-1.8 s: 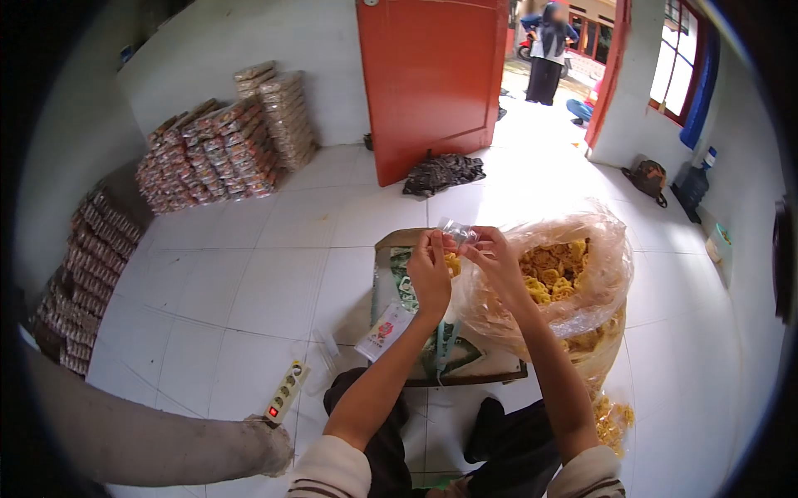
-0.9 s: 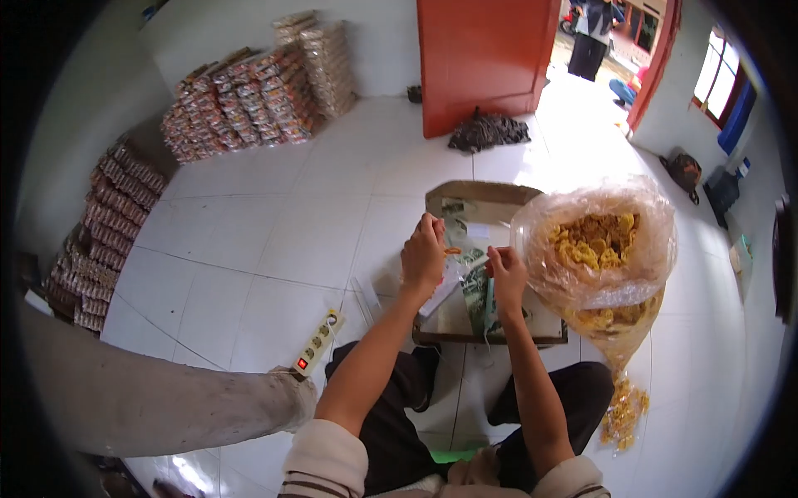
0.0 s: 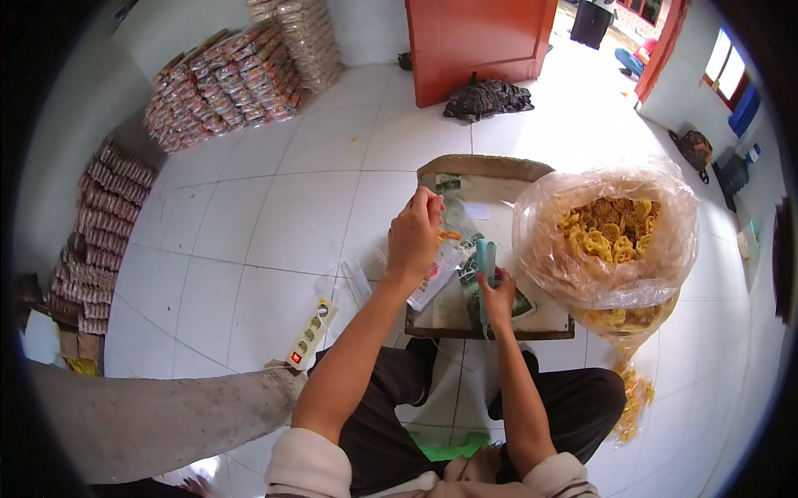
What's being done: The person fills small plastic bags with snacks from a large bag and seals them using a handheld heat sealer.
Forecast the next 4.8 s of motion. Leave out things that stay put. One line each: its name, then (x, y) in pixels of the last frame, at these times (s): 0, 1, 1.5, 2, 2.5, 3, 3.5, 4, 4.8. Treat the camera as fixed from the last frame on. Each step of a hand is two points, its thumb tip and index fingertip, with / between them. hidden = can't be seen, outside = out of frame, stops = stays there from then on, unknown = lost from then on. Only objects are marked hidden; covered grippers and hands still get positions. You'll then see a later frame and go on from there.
small clear bag of yellow snacks: (448, 232) (454, 236) (447, 233) (447, 236) (443, 249) (425, 240) (437, 244) (476, 274) (495, 289)
teal handheld heat sealer: (486, 271) (483, 262) (477, 250) (477, 253) (484, 253) (482, 262) (485, 259) (505, 314) (505, 314)
left hand: (438, 198)/(432, 205) (453, 205)/(446, 207) (470, 242)/(460, 216) (474, 251)/(468, 231) (457, 218)/(451, 218) (428, 206)/(420, 208) (444, 211)/(437, 213) (477, 229)/(478, 233) (520, 278)/(523, 260)
right hand: (479, 274)/(499, 270) (481, 271)/(482, 248) (479, 271)/(485, 250) (481, 276)/(488, 253) (487, 275)/(494, 252) (482, 274)/(500, 255) (487, 263)/(503, 250) (508, 248)/(502, 237) (536, 253)/(538, 248)

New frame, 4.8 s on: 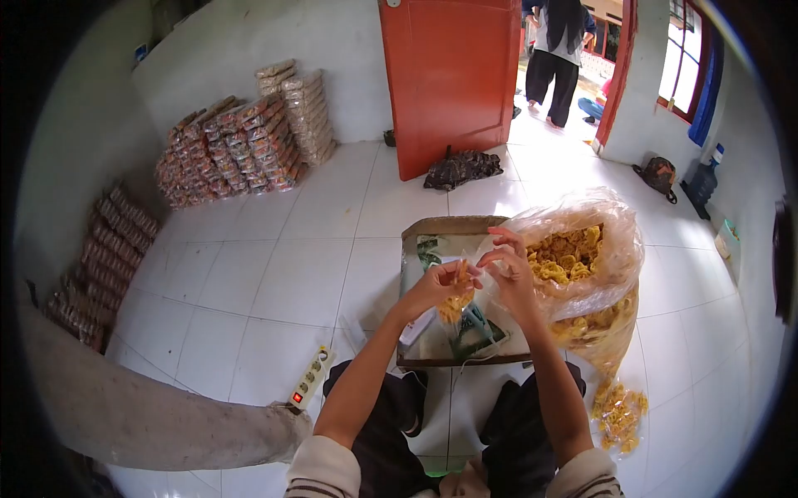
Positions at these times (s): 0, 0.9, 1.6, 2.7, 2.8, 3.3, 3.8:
small clear bag of yellow snacks: (456, 296) (418, 271) (418, 266) (431, 271) (430, 271) (436, 268) (421, 275)
teal handheld heat sealer: (478, 321) (465, 304) (484, 297) (470, 296) (469, 295) (470, 286) (477, 291)
left hand: (472, 285)/(476, 276) (436, 269)/(420, 266) (433, 265)/(424, 260) (452, 278)/(446, 269) (453, 278)/(450, 268) (457, 278)/(453, 270) (426, 257)/(419, 259)
right hand: (483, 268)/(481, 262) (464, 312)/(488, 296) (483, 301)/(479, 289) (470, 300)/(471, 285) (469, 301)/(472, 285) (474, 300)/(477, 283) (473, 293)/(470, 284)

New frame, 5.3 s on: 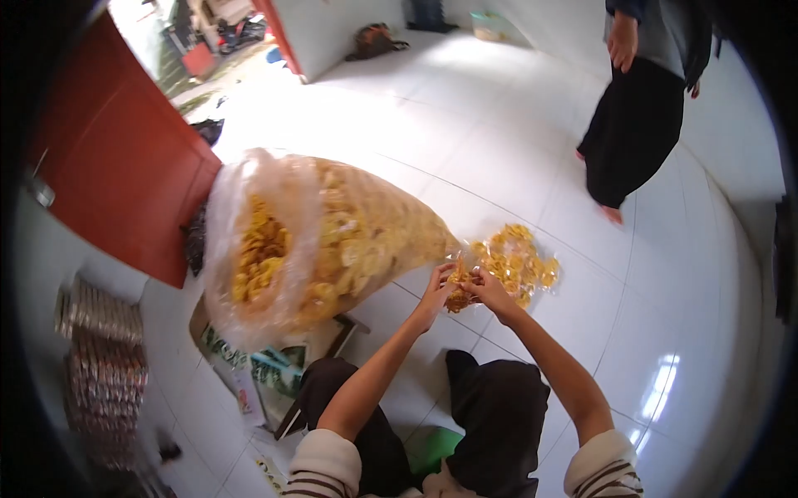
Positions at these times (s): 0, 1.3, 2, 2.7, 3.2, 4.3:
small clear plastic bag: hidden hidden (242, 383) (245, 389) (241, 383) (205, 353)
left hand: (457, 281)/(454, 267) (334, 333)/(339, 323) (243, 391)/(227, 385) (263, 403)/(228, 385) (264, 402)/(237, 378) (200, 349)/(205, 352)
right hand: (459, 286)/(461, 279) (346, 308)/(341, 307) (243, 368)/(239, 366) (242, 375)/(239, 371) (230, 366)/(227, 365) (206, 348)/(201, 343)

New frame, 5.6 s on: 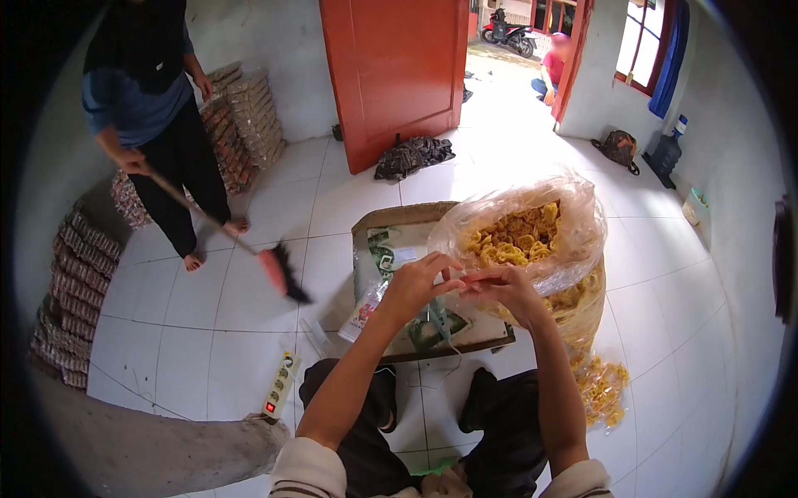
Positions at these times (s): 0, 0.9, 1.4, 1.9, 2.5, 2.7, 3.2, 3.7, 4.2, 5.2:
small clear plastic bag: (461, 281) (464, 271) (492, 281) (515, 264) (491, 238) (491, 239) (502, 240) (494, 243) (488, 248) (477, 242)
left hand: (460, 285)/(457, 266) (435, 272)/(424, 274) (493, 302)/(499, 251) (505, 271)/(497, 260) (489, 251)/(481, 234) (490, 254)/(481, 233) (503, 236)/(492, 234) (491, 237)/(479, 236) (486, 249)/(478, 242) (450, 248)/(442, 240)
right hand: (476, 286)/(467, 280) (510, 271)/(501, 263) (500, 282)/(493, 272) (557, 241)/(551, 231) (526, 236)/(529, 233) (511, 231)/(514, 230) (515, 233)/(516, 233) (515, 235)/(511, 231) (502, 248)/(491, 239) (512, 240)/(505, 233)

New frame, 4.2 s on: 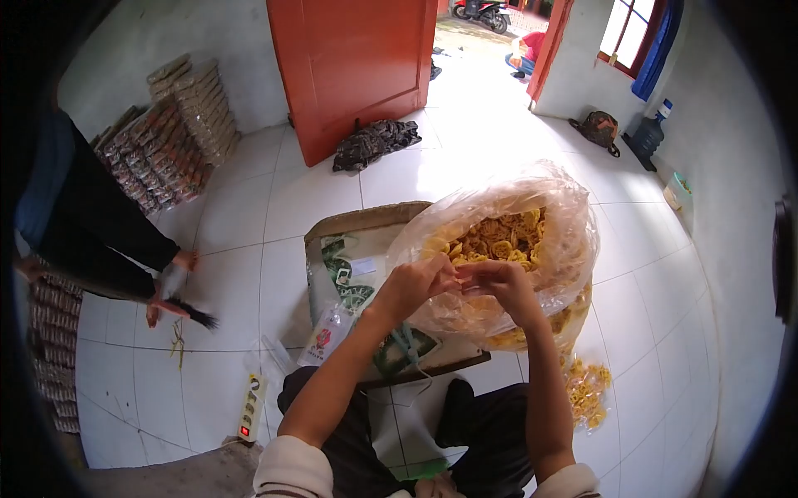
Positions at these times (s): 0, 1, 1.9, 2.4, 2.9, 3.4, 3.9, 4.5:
small clear plastic bag: (458, 280) (444, 274) (477, 269) (485, 268) (475, 259) stops
left hand: (455, 283)/(445, 272) (410, 283)/(401, 271) (474, 277)/(472, 257) (481, 268)/(476, 261) (473, 265)/(467, 253) (471, 262)/(469, 253) (477, 268)/(475, 248) (477, 278)/(474, 251)
right hand: (475, 281)/(461, 269) (488, 271)/(479, 259) (481, 272)/(482, 258) (530, 240)/(528, 229) (508, 238)/(507, 234) (513, 250)/(514, 237) (491, 257)/(500, 253) (483, 265)/(481, 264)

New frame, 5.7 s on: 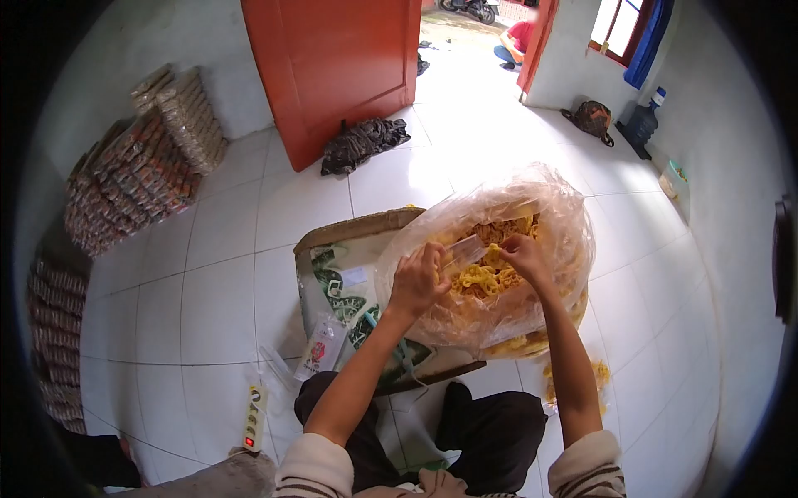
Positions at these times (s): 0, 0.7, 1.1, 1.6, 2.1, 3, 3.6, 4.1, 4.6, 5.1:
small clear plastic bag: (459, 255) (450, 254) (452, 252) (458, 256) (464, 256) (456, 268) (448, 271) (422, 274) (401, 275) (414, 282)
round yellow snack piece: hidden hidden (487, 252) (489, 240) (487, 245) (456, 270) (443, 273) (421, 270) (403, 268) (416, 277)
left hand: (443, 275)/(439, 252) (438, 276)/(433, 251) (439, 275)/(435, 249) (444, 281)/(442, 252) (445, 278)/(441, 252) (463, 286)/(454, 267) (451, 289)/(444, 270) (431, 292)/(426, 271) (418, 286)/(408, 266) (430, 293)/(416, 274)
right hand: (501, 250)/(504, 245) (465, 280)/(470, 262) (479, 262)/(484, 247) (503, 243)/(504, 226) (499, 248)/(504, 234) (476, 262)/(473, 255) (472, 257)/(472, 249) (462, 262)/(465, 255) (465, 248)/(461, 244) (458, 264)/(452, 251)

